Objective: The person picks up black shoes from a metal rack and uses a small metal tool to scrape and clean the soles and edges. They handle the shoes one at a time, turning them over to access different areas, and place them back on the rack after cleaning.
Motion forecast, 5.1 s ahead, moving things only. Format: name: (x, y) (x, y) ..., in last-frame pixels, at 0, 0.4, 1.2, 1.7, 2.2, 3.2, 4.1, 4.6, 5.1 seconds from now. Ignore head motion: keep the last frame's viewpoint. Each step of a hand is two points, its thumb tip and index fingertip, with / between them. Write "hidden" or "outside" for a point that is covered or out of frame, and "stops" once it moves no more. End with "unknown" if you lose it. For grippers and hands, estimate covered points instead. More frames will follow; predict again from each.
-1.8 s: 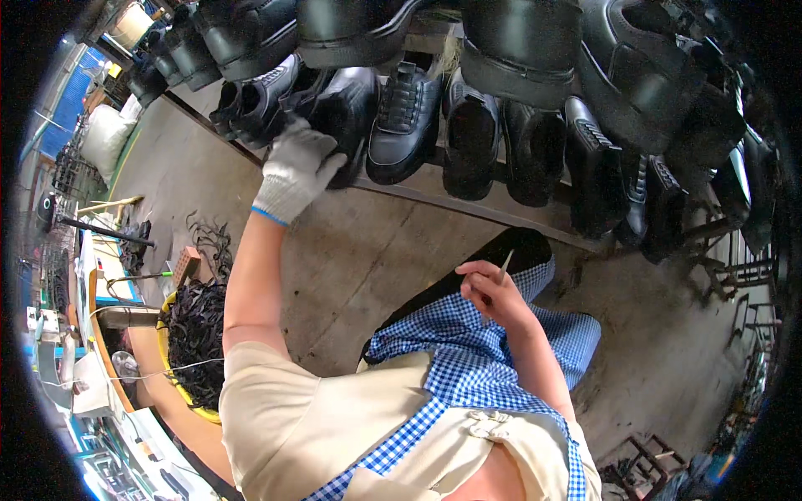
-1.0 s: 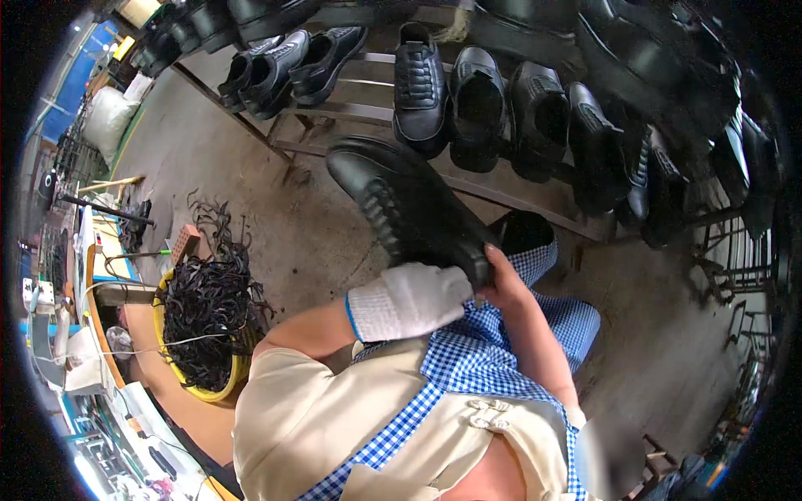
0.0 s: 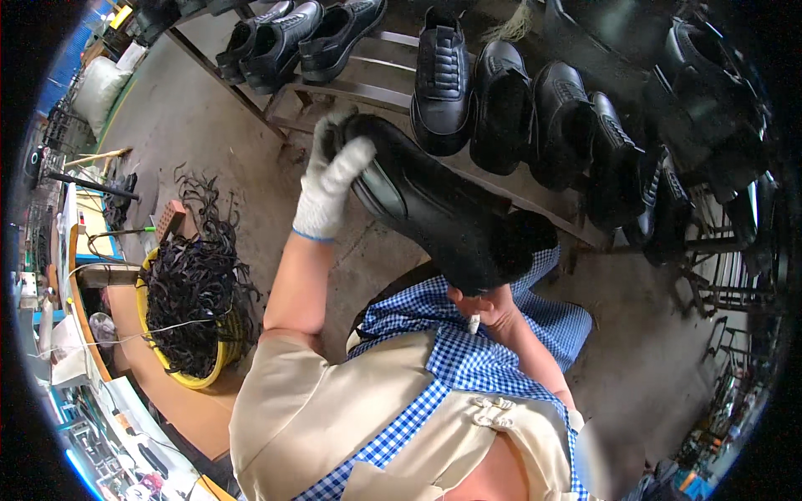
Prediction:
black lace-up shoe: (432, 207) (398, 163) (384, 67) stops
black lace-up shoe: (341, 38) (341, 38) (337, 25) (330, 119) (403, 215) (365, 189) (340, 48) stops
black lace-up shoe: (279, 48) (279, 48) (279, 48) (279, 48) (279, 48) (279, 48) (274, 53) (358, 224) (412, 226)
small metal scraping tool: (475, 321) (441, 304) (417, 212) (407, 259) (417, 266) (436, 277) (450, 261) (437, 257) (455, 255)
left hand: (366, 144)/(351, 115) (325, 130)/(336, 107) (356, 35)/(333, 14) (339, 155)/(325, 127) (363, 209)/(304, 165) (386, 246)/(344, 205) (265, 82)/(248, 68) (337, 209)/(329, 190) (363, 229)/(276, 167)
right hand: (491, 255)/(453, 265) (466, 222)/(407, 241) (393, 194)/(383, 197) (390, 205)/(366, 218) (482, 255)/(444, 251) (430, 230)/(413, 239) (437, 236)/(416, 244) (420, 232)/(399, 216) (479, 249)/(446, 249)

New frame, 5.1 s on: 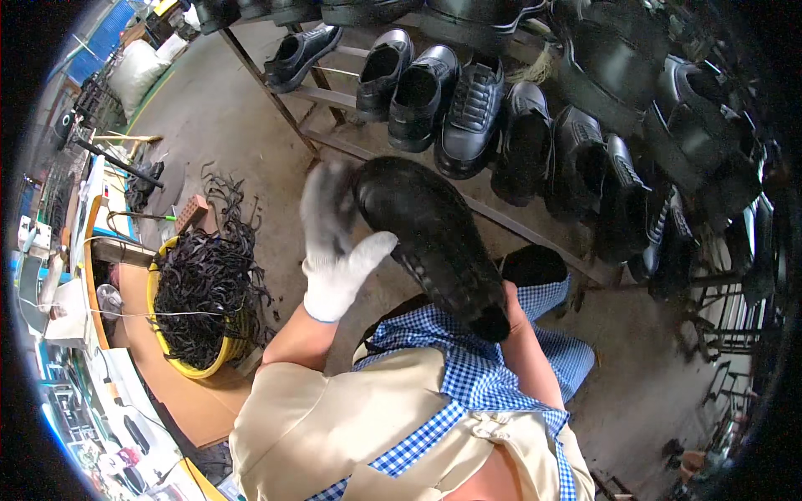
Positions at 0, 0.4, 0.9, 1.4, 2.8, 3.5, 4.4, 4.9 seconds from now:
black lace-up shoe: (432, 244) (439, 262) (382, 222) (322, 70) (344, 67) stops
black lace-up shoe: (301, 56) (301, 56) (301, 56) (301, 56) (428, 232) (480, 268) (391, 215) (427, 202)
small metal scraping tool: (469, 276) (482, 276) (496, 277) (489, 289) (473, 320) (526, 280) (452, 280) (445, 324)
left hand: (393, 234)/(323, 170) (419, 268)/(387, 185) (301, 190)/(306, 169) (289, 98)/(288, 96) (451, 311)/(450, 292) (448, 266)/(436, 194) (400, 288)/(380, 241) (426, 295)/(396, 242)
right hand: (492, 274)/(461, 271) (496, 281)/(462, 279) (503, 265)/(473, 263) (484, 275)/(458, 275) (477, 265)/(450, 272) (537, 290)/(488, 275) (449, 259)/(420, 261) (474, 252)/(422, 262)

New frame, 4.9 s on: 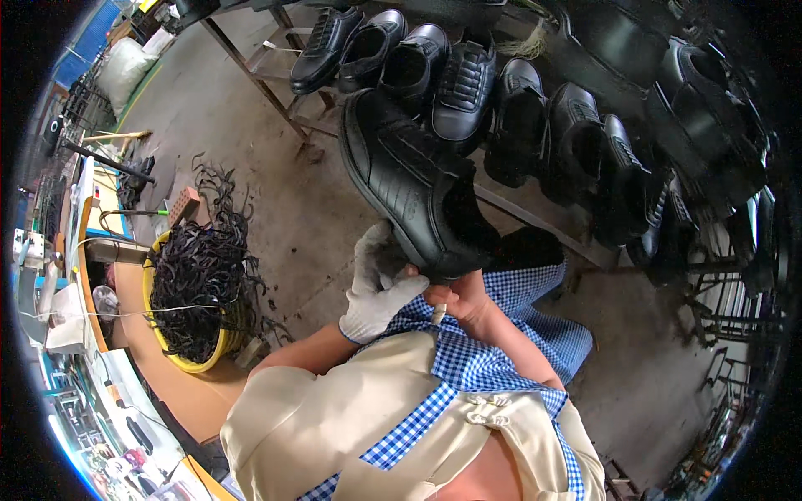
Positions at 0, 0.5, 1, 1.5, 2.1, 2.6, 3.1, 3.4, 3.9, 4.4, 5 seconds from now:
black lace-up shoe: (416, 185) (370, 202) (259, 75) (274, 66) hidden hidden hidden hidden hidden hidden hidden
small metal scraping tool: (440, 311) (433, 257) (540, 287) (679, 330) hidden hidden hidden hidden hidden (611, 316) (589, 323)
wheeled metal shoe rack: (494, 110) (494, 110) (494, 110) (509, 120) (513, 88) (519, 53) (348, 34) (285, 59) (224, 76) hidden hidden
left hand: (419, 281)/(386, 228) (387, 284)/(387, 256) (246, 110)/(246, 106) (257, 115)/(274, 109) (412, 112)/(429, 106) (385, 74)/(397, 69) (302, 118)/(312, 105) (434, 189)/(417, 178) (337, 187)/(326, 188) (273, 181)/(266, 188) (578, 311)/(589, 301)
right hand: (467, 235)/(414, 247) (409, 265)/(404, 233) (520, 285)/(508, 262) (701, 314)/(700, 307) (716, 243)/(710, 246) (694, 178)/(684, 197) (589, 91)/(596, 104) (478, 105)/(497, 85) (512, 207)/(514, 190) (610, 293)/(604, 290) (595, 314)/(584, 311)

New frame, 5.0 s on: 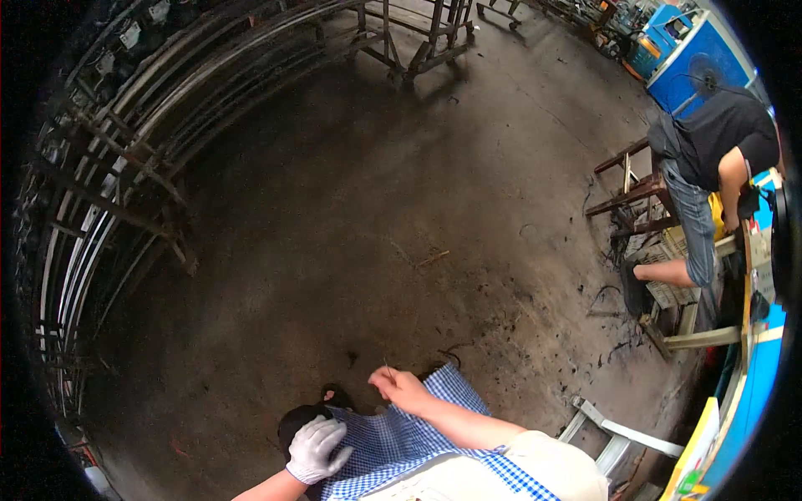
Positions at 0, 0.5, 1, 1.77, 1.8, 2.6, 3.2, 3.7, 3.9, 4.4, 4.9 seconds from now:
small metal scraping tool: (386, 376) (499, 387) (595, 383) (581, 264) (586, 262) (595, 60) outside hidden hidden hidden hidden
left hand: (353, 449)/(343, 431) (369, 444)/(367, 424) outside (502, 44)/(479, 74) (498, 11)/(478, 44) outside outside outside outside outside outside
right hand: (374, 376)/(371, 380) (402, 378)/(404, 380) (585, 390)/(580, 402) (575, 271)/(573, 285) (581, 269)/(578, 282) (589, 54)/(586, 60) outside outside outside outside outside

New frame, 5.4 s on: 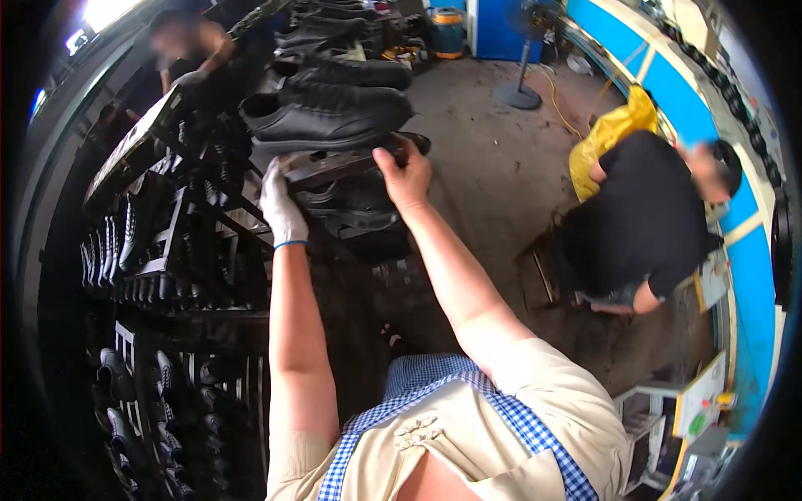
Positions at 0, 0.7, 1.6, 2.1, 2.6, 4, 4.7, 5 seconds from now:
wheeled metal shoe rack: (348, 188) (414, 369) outside outside outside (660, 468) (629, 488) outside
left hand: (273, 171)/(278, 158) (357, 443)/(361, 409) outside outside (556, 465)/(559, 458) (681, 471)/(677, 451) (640, 498)/(642, 473) outside
right hand: (374, 152)/(393, 136) (507, 423)/(522, 378) (672, 463)/(664, 436) outside outside unknown

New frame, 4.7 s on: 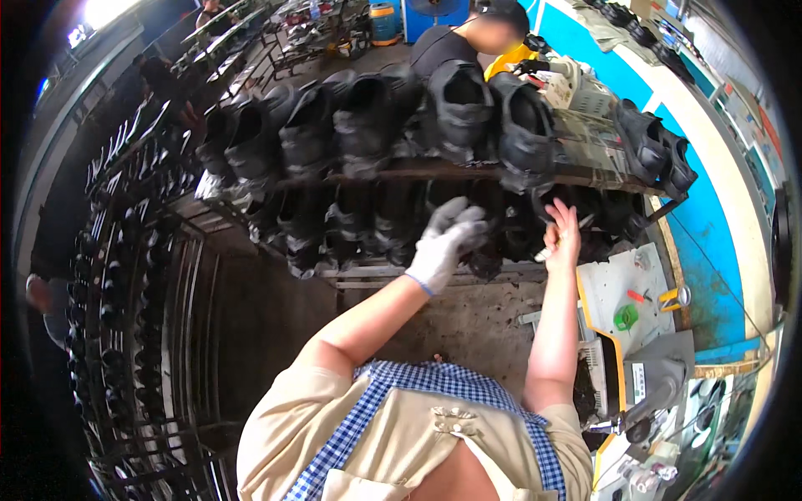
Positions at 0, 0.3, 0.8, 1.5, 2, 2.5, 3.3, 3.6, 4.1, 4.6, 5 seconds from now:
small metal scraping tool: (549, 248) (527, 208) (520, 204) (468, 269) (395, 288) (358, 289) (253, 258) (253, 273) (254, 291) (276, 265) (289, 356)
wheeled metal shoe rack: (445, 207) (418, 213) (387, 218) (373, 232) stops
pair of black shoes: (241, 140) (241, 140) (241, 140) (241, 140) (218, 193) (222, 188) (203, 293) (224, 294) (238, 290) (245, 302) (220, 302)
left hand: (470, 223)/(462, 202) (250, 212)/(261, 197) (214, 203)/(233, 199) (169, 257)/(177, 255) (198, 179)/(193, 175) (223, 184)/(210, 184) (180, 315)/(184, 303) (198, 319)/(203, 305) (209, 311)/(213, 297) (204, 328)/(219, 311) (203, 325)/(212, 310)
right hand: (577, 208)/(555, 201) (565, 177)/(546, 178) (545, 176)/(539, 188) (503, 233)/(479, 240) (374, 278)/(381, 291) (338, 285)/(341, 283) (237, 266)/(222, 243) (239, 276)/(222, 274) (266, 275)/(257, 269) (269, 294)/(268, 291) (289, 337)/(283, 333)

